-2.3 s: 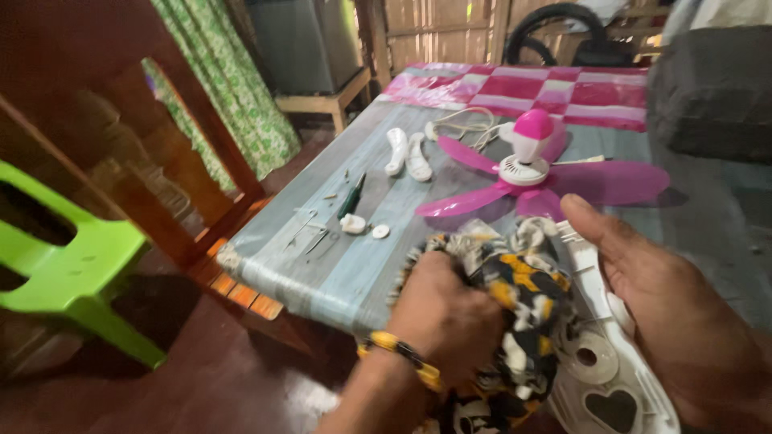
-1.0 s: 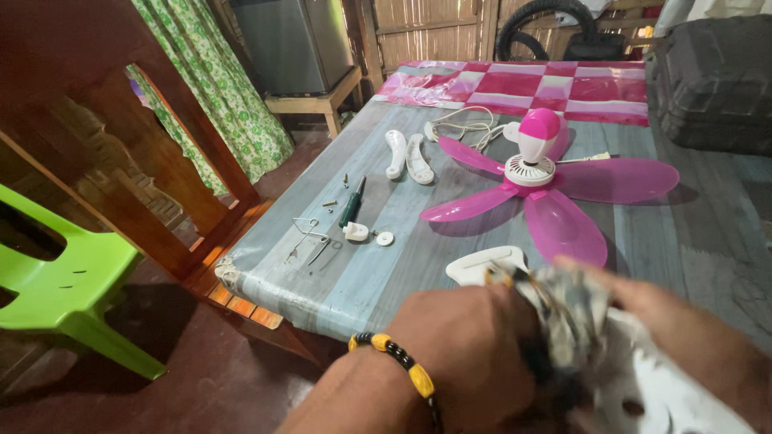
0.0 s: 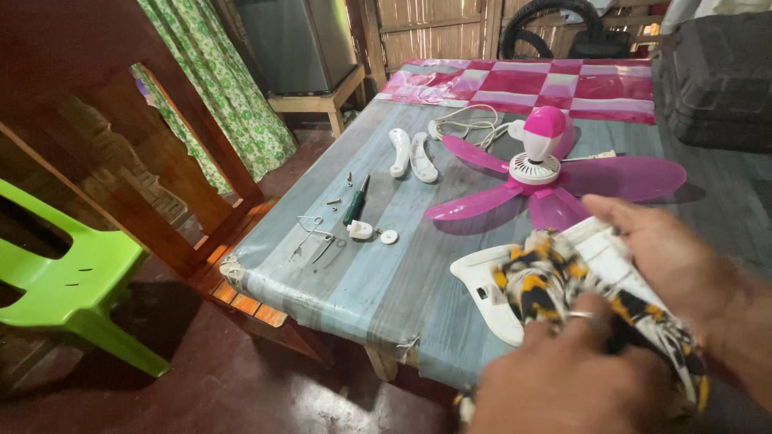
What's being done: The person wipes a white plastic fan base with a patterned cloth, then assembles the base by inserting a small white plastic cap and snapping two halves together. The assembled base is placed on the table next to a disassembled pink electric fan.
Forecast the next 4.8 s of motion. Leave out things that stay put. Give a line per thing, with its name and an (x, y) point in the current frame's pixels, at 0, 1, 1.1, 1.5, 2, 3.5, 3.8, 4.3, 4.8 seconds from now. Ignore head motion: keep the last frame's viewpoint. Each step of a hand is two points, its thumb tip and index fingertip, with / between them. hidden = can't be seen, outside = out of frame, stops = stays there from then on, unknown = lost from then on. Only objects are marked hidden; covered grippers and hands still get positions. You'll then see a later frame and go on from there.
black, yellow and white patterned cloth: (579, 307) (490, 289) (471, 302) (468, 249) (383, 296) (436, 207) (529, 242) (416, 279) (440, 260)
white fan base half with dragon logo: (615, 277) (550, 247) (554, 255) (540, 265) (527, 223) (511, 263) (466, 219) (474, 257) (481, 290)
left hand: (615, 406)/(633, 363) (470, 217)/(468, 214) (455, 201)/(460, 212) (476, 284)/(482, 265) (380, 230)/(403, 235) (422, 141)/(401, 136) (483, 303)/(481, 230) (415, 262)/(400, 235) (450, 234)/(428, 221)
right hand: (581, 205)/(541, 250) (579, 210)/(535, 228) (570, 221)/(517, 235) (558, 222)/(506, 231) (562, 200)/(512, 197) (522, 206)/(467, 204) (529, 224)/(486, 219) (521, 228)/(467, 222) (452, 306)/(433, 294)

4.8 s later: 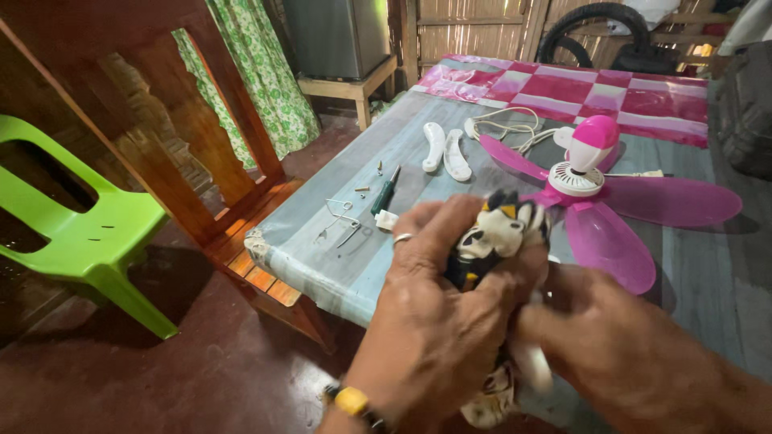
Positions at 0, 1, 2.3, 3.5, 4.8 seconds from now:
black, yellow and white patterned cloth: (495, 265) (607, 269) (616, 269) (719, 207) (719, 207)
white fan base half with dragon logo: (531, 301) (552, 230) (733, 163) (564, 243) (540, 278)
left hand: (515, 240)/(490, 223) (658, 299)/(588, 248) (568, 277)/(529, 278) (485, 271)/(444, 247) (501, 321)/(509, 250)
right hand: (499, 314)/(475, 298) (600, 224)/(544, 220) (754, 125)/(655, 155) (572, 209)/(549, 219) (555, 244)/(538, 257)

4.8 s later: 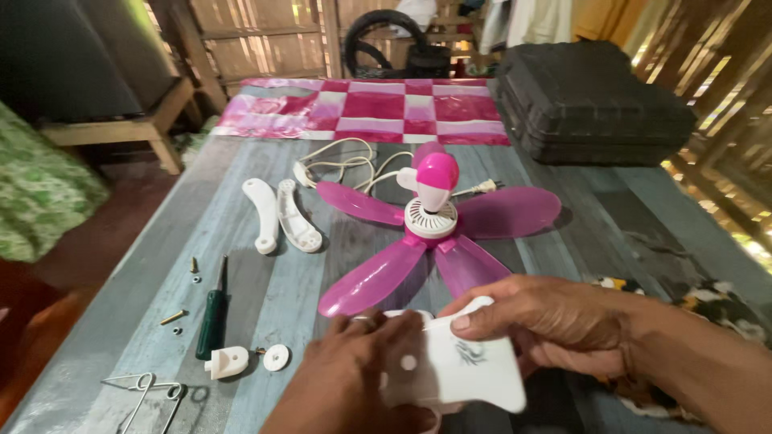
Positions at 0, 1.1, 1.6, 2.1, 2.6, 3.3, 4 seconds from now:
white fan base half with dragon logo: (452, 359) (368, 329) (344, 273) (329, 303) (314, 310) (364, 304) (465, 333)
white fan base half with keyhole slot: (413, 392) (413, 392) (424, 318) (440, 374) (444, 373) (416, 374) (416, 374)
left hand: (419, 431)/(410, 318) (375, 328)/(368, 341) (298, 254)/(368, 254) (265, 275)/(350, 281) (270, 287)/(348, 292) (358, 299)/(378, 304) (438, 362)/(424, 348)
right hand: (459, 325)/(444, 329) (455, 355)/(452, 326) (474, 346)/(455, 284) (475, 391)/(461, 354) (460, 372)/(458, 342) (460, 354)/(450, 323) (455, 333)/(441, 327)

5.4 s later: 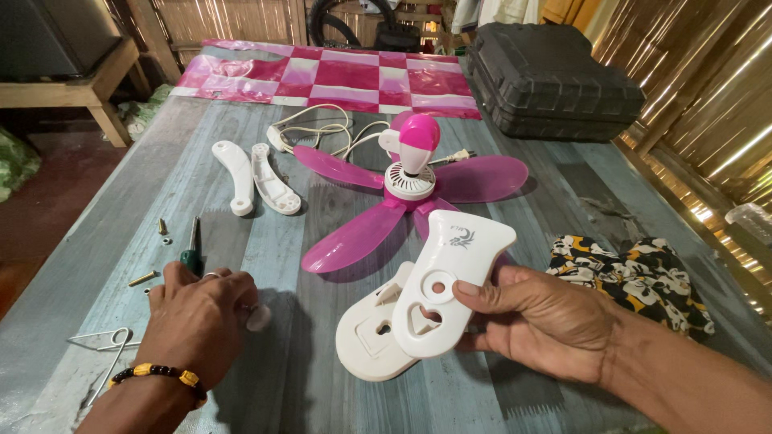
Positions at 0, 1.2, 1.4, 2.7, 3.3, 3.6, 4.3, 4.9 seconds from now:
white fan base half with dragon logo: (449, 280) (466, 287) (469, 290) (446, 301) (449, 302) (450, 298) (442, 304) (445, 307)
small white plastic cap with tab: (196, 316) (196, 316) (196, 316) (196, 316) (196, 316) (201, 312) (222, 293) (208, 300)
left hand: (241, 309)/(249, 314) (250, 309)/(242, 305) (262, 317)/(258, 300) (273, 324)/(259, 334) (264, 319)/(245, 325) (264, 316)/(257, 317) (190, 313)/(224, 307) (181, 312)/(228, 320)
right hand: (463, 285)/(434, 273) (478, 294)/(457, 274) (472, 294)/(453, 272) (451, 303)/(434, 292) (457, 306)/(439, 296) (459, 301)/(438, 284) (448, 304)/(429, 295) (452, 308)/(432, 296)

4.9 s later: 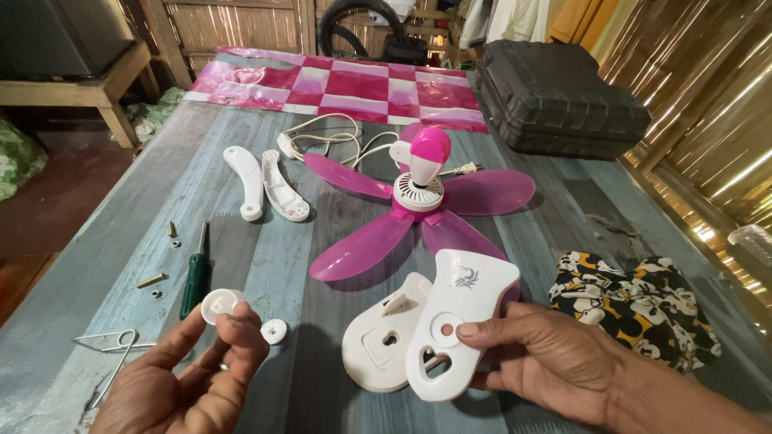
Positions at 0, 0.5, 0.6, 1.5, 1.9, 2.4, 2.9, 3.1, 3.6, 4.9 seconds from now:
white fan base half with dragon logo: (457, 322) (458, 324) (457, 324) (411, 354) (433, 344) (427, 354) (436, 351) (450, 343) (440, 344) (465, 321)
small white plastic cap with tab: (222, 306) (228, 312) (224, 325) (393, 288) (431, 256) (408, 283) (417, 293) (421, 295) (418, 298) (330, 309)
short metal screw: hidden hidden (248, 333) hidden hidden (390, 302) (390, 302) hidden hidden hidden
left hand: (192, 317)/(237, 327) (201, 317)/(232, 325) (212, 312)/(228, 322) (240, 330)/(251, 302) (245, 310)/(239, 323) (372, 293)/(385, 314) (377, 298)/(392, 329) (388, 304)/(394, 318) (382, 310)/(383, 325) (331, 311)/(332, 312)
right hand: (465, 323)/(444, 310) (466, 323)/(445, 311) (465, 324)/(444, 309) (423, 280)/(388, 302) (458, 247)/(421, 266) (435, 268)/(399, 295) (436, 283)/(406, 310) (436, 287)/(417, 307) (433, 294)/(408, 311) (473, 298)/(467, 275)

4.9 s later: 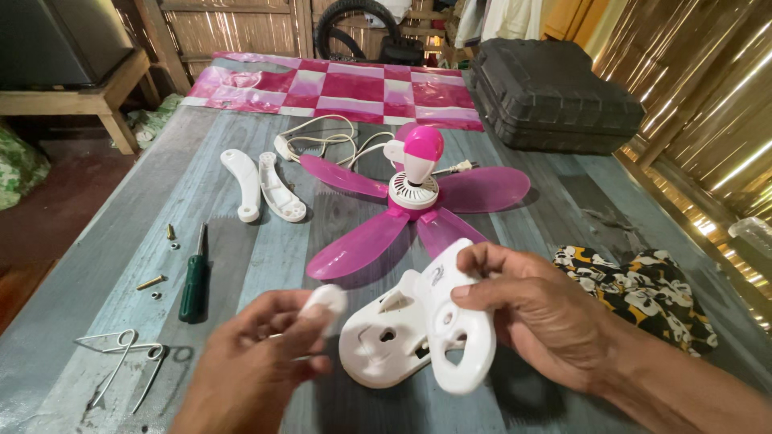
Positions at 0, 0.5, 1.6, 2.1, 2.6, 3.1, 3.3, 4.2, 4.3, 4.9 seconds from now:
white fan base half with dragon logo: (456, 316) (436, 299) (401, 311) (397, 314) (430, 276) (422, 285) (411, 275) (389, 305) (392, 306) (342, 292)
white fan base half with keyhole slot: (388, 333) (388, 333) (388, 333) (388, 333) (388, 333) (388, 333) (388, 333) (393, 352) (397, 357) (411, 334)
small white plastic cap with tab: (323, 306) (406, 296) (358, 314) (359, 317) (307, 243) (272, 273) (254, 288) stops
left hand: (325, 308)/(326, 310) (398, 317)/(394, 300) (370, 321)/(357, 323) (359, 325)/(348, 328) (312, 261)/(306, 257) (354, 294)/(324, 237) (412, 331)/(378, 280) (376, 359)/(373, 296) (374, 362)/(376, 307) (328, 311)/(354, 313)
right hand: (462, 293)/(457, 271) (453, 288)/(428, 266) (432, 319)/(416, 313) (401, 296)/(397, 308) (434, 250)/(424, 262) (454, 277)/(453, 286) (445, 275)/(423, 274) (425, 360)/(421, 339) (423, 354)/(422, 336) (426, 315)/(424, 299)

